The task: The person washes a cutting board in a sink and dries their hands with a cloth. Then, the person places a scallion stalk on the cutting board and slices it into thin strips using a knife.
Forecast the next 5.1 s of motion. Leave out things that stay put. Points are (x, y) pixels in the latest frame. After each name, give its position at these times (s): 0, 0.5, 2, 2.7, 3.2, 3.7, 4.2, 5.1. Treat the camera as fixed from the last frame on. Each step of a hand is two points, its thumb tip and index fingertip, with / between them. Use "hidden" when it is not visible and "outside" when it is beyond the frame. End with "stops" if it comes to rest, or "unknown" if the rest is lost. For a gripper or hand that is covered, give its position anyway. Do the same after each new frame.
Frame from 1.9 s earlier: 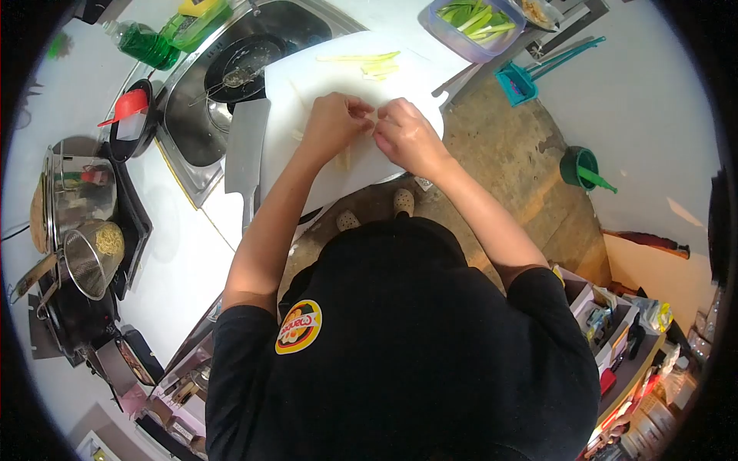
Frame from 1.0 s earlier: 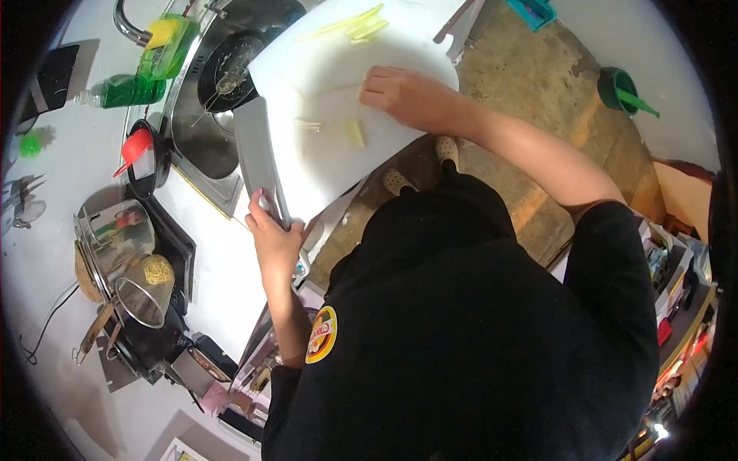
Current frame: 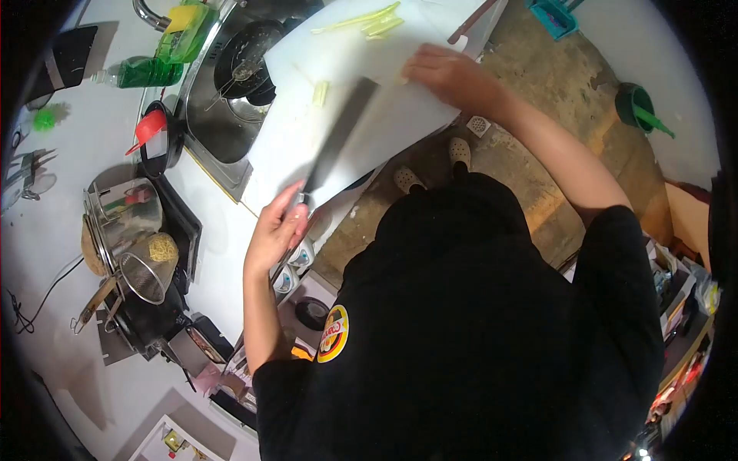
steel cleaver: (336, 143) (361, 115) (326, 132) (328, 129) (304, 170) (315, 157) (329, 127) (326, 133)
pale scallion piece: (405, 75) (444, 41) (352, 102) (352, 102) (352, 103) (351, 99) (355, 99) (354, 105)
left hand: (300, 201)/(301, 177) (309, 159)/(318, 146) (304, 193)/(295, 181) (302, 187)/(294, 172) (286, 229)/(278, 214) (295, 215)/(287, 197) (305, 184)/(296, 168) (302, 190)/(295, 170)
right hand: (424, 79)/(408, 75) (467, 48)/(449, 37) (371, 122)/(355, 108) (374, 120)/(354, 106) (372, 121)/(355, 106) (374, 120)/(357, 107) (378, 120)/(354, 104) (379, 124)/(359, 111)

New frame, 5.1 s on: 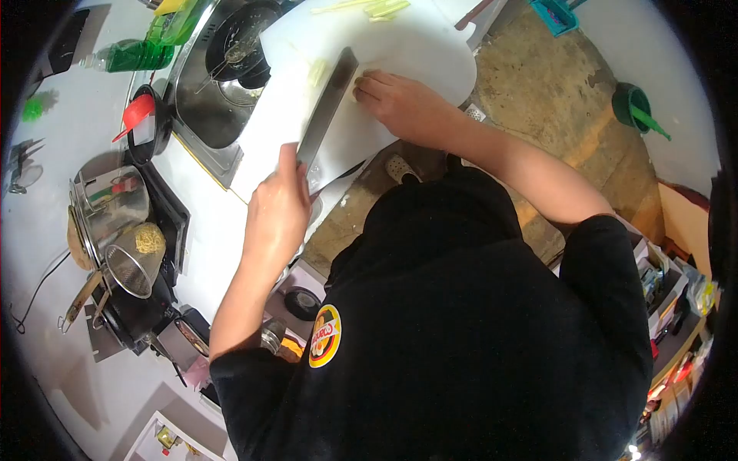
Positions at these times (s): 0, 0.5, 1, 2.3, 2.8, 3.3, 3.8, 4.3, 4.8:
steel cleaver: (325, 115) (301, 169) (324, 134) (309, 143) (310, 163) (328, 131) (344, 99) (318, 138) (340, 108)
left hand: (298, 175)/(290, 154) (285, 216)/(274, 205) (298, 196)/(291, 181) (285, 201)/(278, 181) (292, 215)/(283, 193) (304, 188)/(297, 169) (317, 154)/(309, 139) (300, 197)/(291, 182) (314, 168)/(308, 153)

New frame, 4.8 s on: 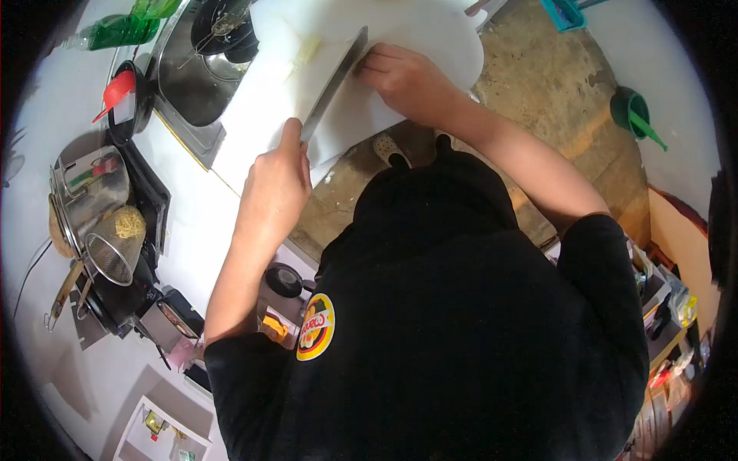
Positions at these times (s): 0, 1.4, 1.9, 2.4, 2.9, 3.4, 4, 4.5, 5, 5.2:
steel cleaver: (331, 89) (331, 95) (333, 86) (348, 70) (319, 95) (340, 88) (326, 100) (372, 29) (335, 94) (345, 86)
left hand: (299, 153)/(293, 136) (302, 159)/(295, 141) (306, 146)/(293, 122) (323, 128)/(315, 116) (304, 152)/(295, 135) (322, 145)/(311, 126) (312, 161)/(303, 144) (345, 90)/(334, 71) (312, 156)/(302, 138) (325, 143)/(316, 124)
right hand: (379, 81)/(360, 72) (379, 81)/(362, 74) (377, 83)/(365, 77) (375, 88)/(369, 82) (382, 93)/(362, 79) (380, 94)/(362, 77) (380, 94)/(372, 82) (381, 92)/(365, 78) (386, 81)/(370, 73) (385, 81)/(372, 73)

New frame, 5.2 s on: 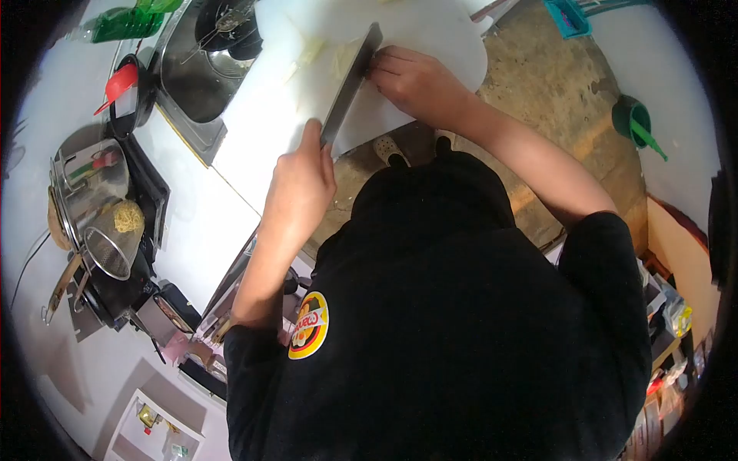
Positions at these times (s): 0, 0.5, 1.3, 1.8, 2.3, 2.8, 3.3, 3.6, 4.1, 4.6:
steel cleaver: (348, 89) (340, 72) (352, 59) (372, 24) (379, 27) (386, 19) (369, 57) (359, 24) (231, 120) (342, 74)
pale scallion piece: (369, 68) (367, 71) (368, 69) (368, 70) (370, 71) (373, 72) (375, 73) (366, 74) (349, 86) (349, 86)
short yellow-green scallion piece: (310, 52) (310, 52) (310, 52) (310, 52) (310, 52) (310, 52) (310, 52) (310, 52) (305, 49) (383, 48)
left hand: (326, 145)/(317, 126) (324, 127)/(317, 114) (335, 115)/(324, 95) (353, 78)/(339, 58) (356, 77)/(345, 60) (367, 68)/(353, 45) (350, 111)/(336, 89) (344, 70)/(332, 50) (253, 168)/(247, 152) (329, 132)/(319, 107)
right hand: (388, 84)/(375, 76) (386, 87)/(378, 80) (388, 83)/(375, 74) (383, 85)/(377, 77) (382, 85)/(377, 76) (385, 88)/(379, 78) (394, 90)/(379, 76) (383, 87)/(375, 79) (320, 50)/(315, 47) (405, 55)/(396, 51)

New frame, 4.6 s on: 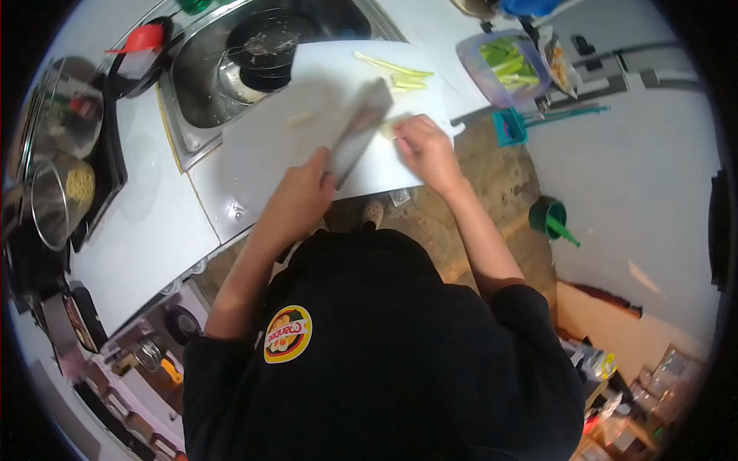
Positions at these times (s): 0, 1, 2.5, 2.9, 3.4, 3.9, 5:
steel cleaver: (356, 136) (341, 154) (327, 174) (346, 165) (355, 162) (361, 160) (339, 187)
short yellow-green scallion piece: (391, 128) (378, 134) stops
left hand: (330, 179)/(325, 156) (283, 202)/(327, 148) (285, 208)/(323, 155) (301, 204)/(337, 152) (304, 205)/(340, 157) (310, 203)/(344, 155) (302, 226)/(327, 172)
right hand: (402, 138)/(399, 133) (382, 160)/(376, 145) (387, 160)/(379, 145) (388, 161)/(381, 146) (387, 162)/(383, 149) (386, 160)/(385, 154) (387, 162)/(386, 154)

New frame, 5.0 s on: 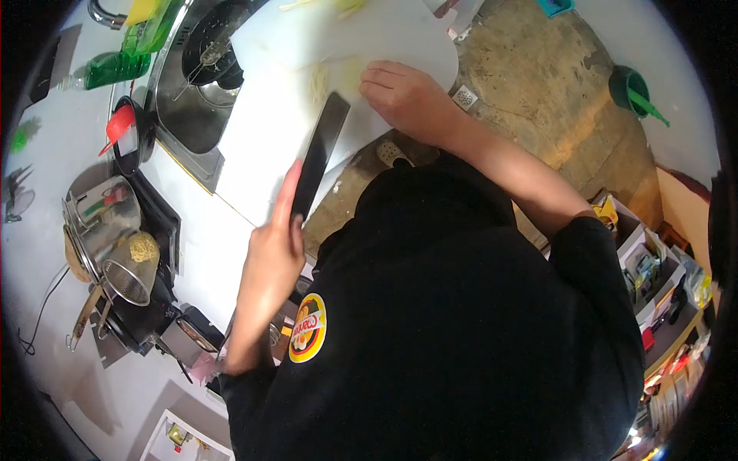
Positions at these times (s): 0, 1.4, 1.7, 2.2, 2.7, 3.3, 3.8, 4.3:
steel cleaver: (317, 159) (288, 106) (309, 103) (309, 108) (310, 105) (291, 171) (282, 122) (272, 124)
short yellow-green scallion piece: (353, 75) (325, 88) (331, 91) (331, 93) (333, 92) (323, 91) stops
thin white scallion sliver: (297, 70) (297, 70) (297, 70) (297, 70) (297, 70) (264, 104) (246, 76) (351, 41)
left hand: (298, 215)/(293, 155) (281, 169)/(253, 109) (293, 172)/(289, 110) (289, 171)/(287, 115) (288, 170)/(284, 110) (287, 230)/(264, 180) (288, 166)/(264, 117) (286, 171)/(259, 120)
right hand: (374, 97)/(367, 90) (349, 109)/(332, 98) (349, 109)/(335, 97) (348, 107)/(335, 97) (348, 105)/(336, 98) (266, 89)/(261, 86) (252, 75)/(253, 68) (363, 49)/(352, 47)

